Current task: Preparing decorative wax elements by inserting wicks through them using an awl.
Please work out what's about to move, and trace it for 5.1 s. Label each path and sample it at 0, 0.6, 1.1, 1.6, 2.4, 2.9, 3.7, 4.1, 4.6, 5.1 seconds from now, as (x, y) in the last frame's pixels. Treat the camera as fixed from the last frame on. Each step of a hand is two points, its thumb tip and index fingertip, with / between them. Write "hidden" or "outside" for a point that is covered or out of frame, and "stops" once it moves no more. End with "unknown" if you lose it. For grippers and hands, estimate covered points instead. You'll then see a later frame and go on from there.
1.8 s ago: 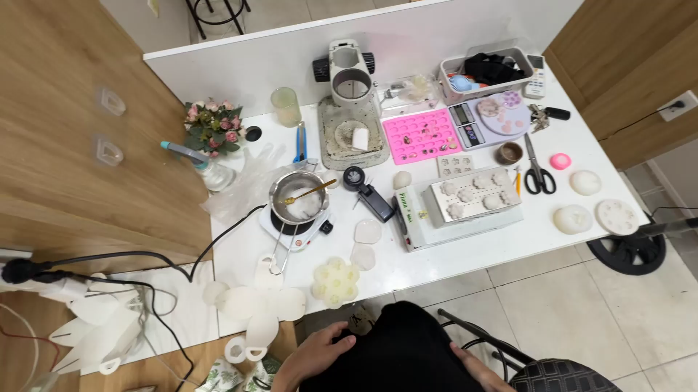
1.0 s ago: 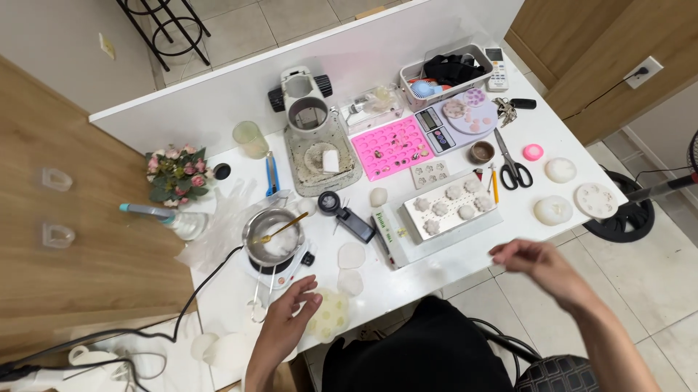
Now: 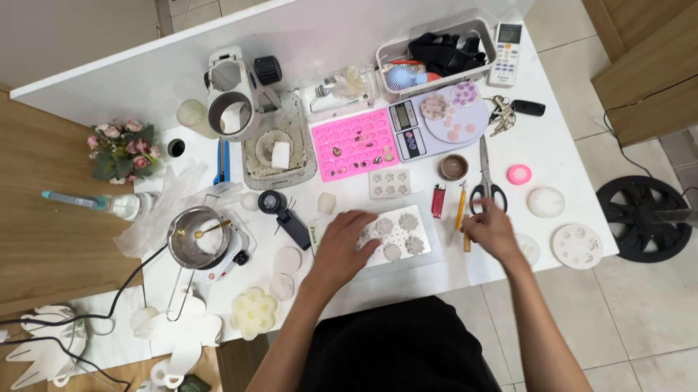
wooden-handled awl: (467, 233) (432, 209) (411, 216) (410, 218) (389, 219) (382, 223) (380, 228) (425, 216) (376, 211) (291, 209)
white wax flower: (384, 226) (381, 223) (379, 223) (377, 223) (378, 226) (377, 227) (376, 229) (388, 206) (316, 214) (240, 223)
left hand: (378, 243)/(374, 217) (380, 235)/(383, 216) (382, 237)/(384, 215) (381, 237)/(383, 216) (381, 239)/(379, 221) (380, 238)/(382, 218) (380, 242)/(382, 221) (358, 236)/(353, 199) (300, 236)/(292, 213) (213, 264)/(207, 254)
right hand: (466, 221)/(472, 208) (423, 218)/(415, 210) (398, 216)/(399, 214) (395, 218)/(397, 217) (378, 225)/(384, 222) (368, 231)/(376, 212) (397, 229)/(388, 222) (443, 222)/(434, 216) (387, 219)/(383, 206) (302, 214)/(299, 210)

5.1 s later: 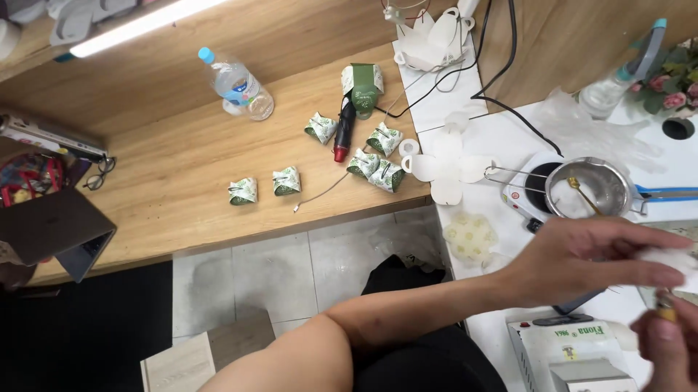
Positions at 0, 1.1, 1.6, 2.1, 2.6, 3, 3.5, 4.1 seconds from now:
wooden-handled awl: (666, 308) outside outside outside outside outside outside outside
white wax flower: (665, 265) outside outside outside outside outside outside outside
left hand: (650, 274)/(653, 257) outside outside outside outside outside outside outside
right hand: (664, 325)/(657, 313) outside outside outside outside outside outside outside

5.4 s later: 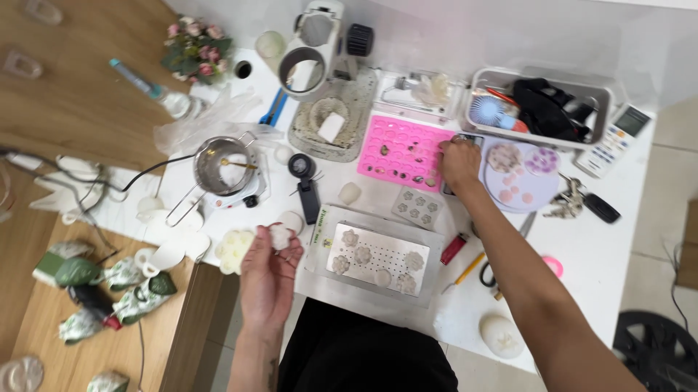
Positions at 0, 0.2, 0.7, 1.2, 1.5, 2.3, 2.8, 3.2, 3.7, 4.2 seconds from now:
white wax flower: (279, 236) (308, 234) (325, 229) (307, 240) (280, 245) (380, 259) hidden hidden hidden hidden
short white wick: hidden hidden (432, 158) (332, 246) (308, 254) (414, 318) (391, 323) (353, 321) (343, 321) (334, 319)
left hand: (260, 232)/(280, 226) (286, 232)/(299, 226) (315, 234)/(326, 203) (286, 243)/(326, 208) (257, 243)/(308, 211) (378, 264)/(387, 257) (358, 331)/(362, 311) (337, 326)/(329, 315) (331, 314)/(324, 310) (327, 315)/(317, 305)
right hand: (447, 154)/(446, 153) (438, 154)/(438, 152) (438, 148)/(438, 148) (350, 255)/(354, 243) (323, 266)/(328, 255) (426, 328)/(423, 322) (408, 337)/(404, 325) (379, 327)/(374, 314) (359, 327)/(364, 316) (345, 322)/(355, 322)

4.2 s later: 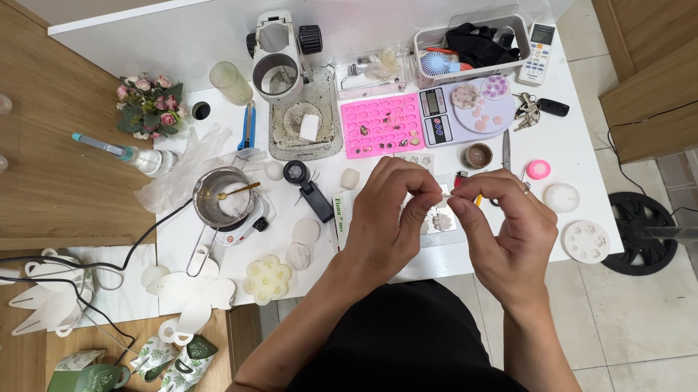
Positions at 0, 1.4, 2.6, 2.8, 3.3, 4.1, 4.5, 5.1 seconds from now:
wooden-handled awl: hidden hidden (395, 163) (389, 167) (434, 159) (448, 142) (450, 164) (454, 209)
short white wick: (446, 197) hidden hidden hidden hidden hidden (399, 190) (403, 192)
left hand: (441, 195)/(431, 189) (381, 227)/(378, 232) (393, 192)/(390, 191) (392, 193)/(389, 190) (390, 194)/(387, 193) (388, 195)/(385, 192) (392, 200)/(385, 194) (396, 205)/(389, 197)
right hand: (452, 200)/(463, 191) (514, 189)/(534, 194) (405, 155)/(419, 178) (401, 155)/(414, 177) (405, 163)/(410, 185) (428, 142)/(436, 167) (408, 195)/(406, 182) (415, 193)/(414, 188)

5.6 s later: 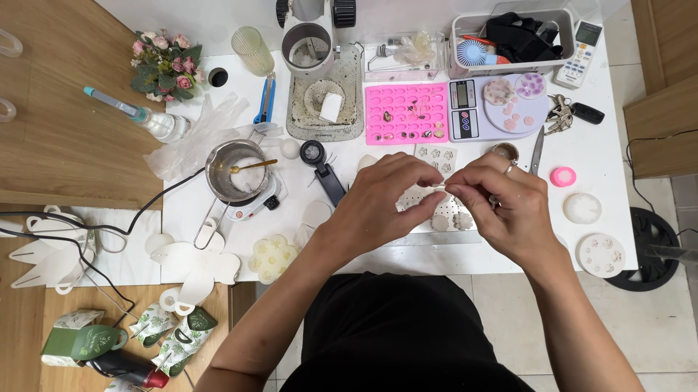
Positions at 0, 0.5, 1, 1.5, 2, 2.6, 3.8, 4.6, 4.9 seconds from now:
wooden-handled awl: (494, 204) (510, 219) (502, 215) (503, 196) (502, 195) (514, 203) (569, 211) (549, 213) (524, 203)
short white wick: (441, 188) (454, 187) (458, 191) (455, 190) (456, 190) (465, 193) (531, 173) (498, 186) (476, 177)
left hand: (437, 196)/(432, 187) (447, 192)/(444, 189) (452, 195)/(448, 191) (445, 199)/(446, 189) (434, 203)/(448, 186) (455, 193)/(458, 194) (455, 203)/(460, 181) (447, 176)/(463, 161) (449, 180)/(463, 157)
right hand: (452, 188)/(455, 180) (463, 189)/(467, 181) (465, 188)/(472, 185) (459, 192)/(459, 191) (463, 192)/(459, 192) (475, 197)/(468, 185) (548, 185)/(548, 185) (508, 192)/(509, 187) (479, 182)/(485, 175)

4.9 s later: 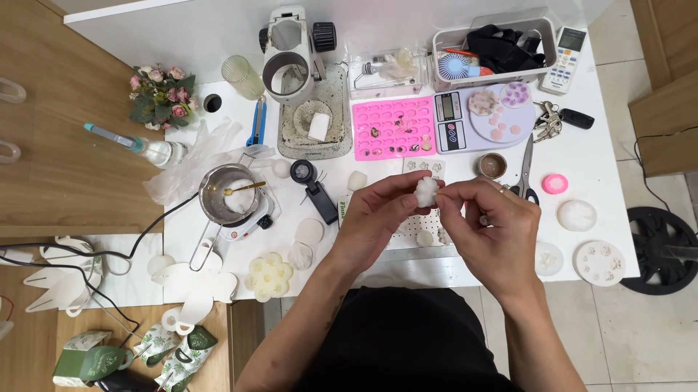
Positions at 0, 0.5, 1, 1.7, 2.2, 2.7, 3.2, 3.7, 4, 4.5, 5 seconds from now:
wooden-handled awl: (484, 220) (501, 213) (450, 202) (441, 198) (438, 197) (434, 196) (430, 195) (419, 194) (422, 193) (477, 187) (454, 183)
white wax flower: (426, 193) (417, 183) (416, 184) (422, 186) (431, 196) (431, 190) (416, 174) (406, 168) (401, 167) (372, 145) (397, 156)
short white wick: (437, 195) (454, 191) hidden hidden hidden hidden hidden hidden hidden (418, 173) (406, 164)
left hand: (412, 199)/(428, 174) (400, 190)/(417, 159) (407, 197)/(418, 163) (417, 207)/(426, 166) (430, 212)/(439, 180) (432, 204)/(441, 174) (407, 179)/(416, 160) (394, 170)/(407, 158) (389, 167)/(402, 154) (351, 140)/(378, 128) (375, 159)/(396, 136)
right hand: (441, 199)/(446, 193) (463, 196)/(465, 192) (448, 216)/(462, 213) (442, 210)/(452, 206) (427, 210)/(427, 195) (419, 204)/(428, 197) (418, 211)/(430, 209) (409, 219)/(419, 215) (415, 220)/(425, 217) (429, 183)/(428, 166) (413, 164)/(416, 163)

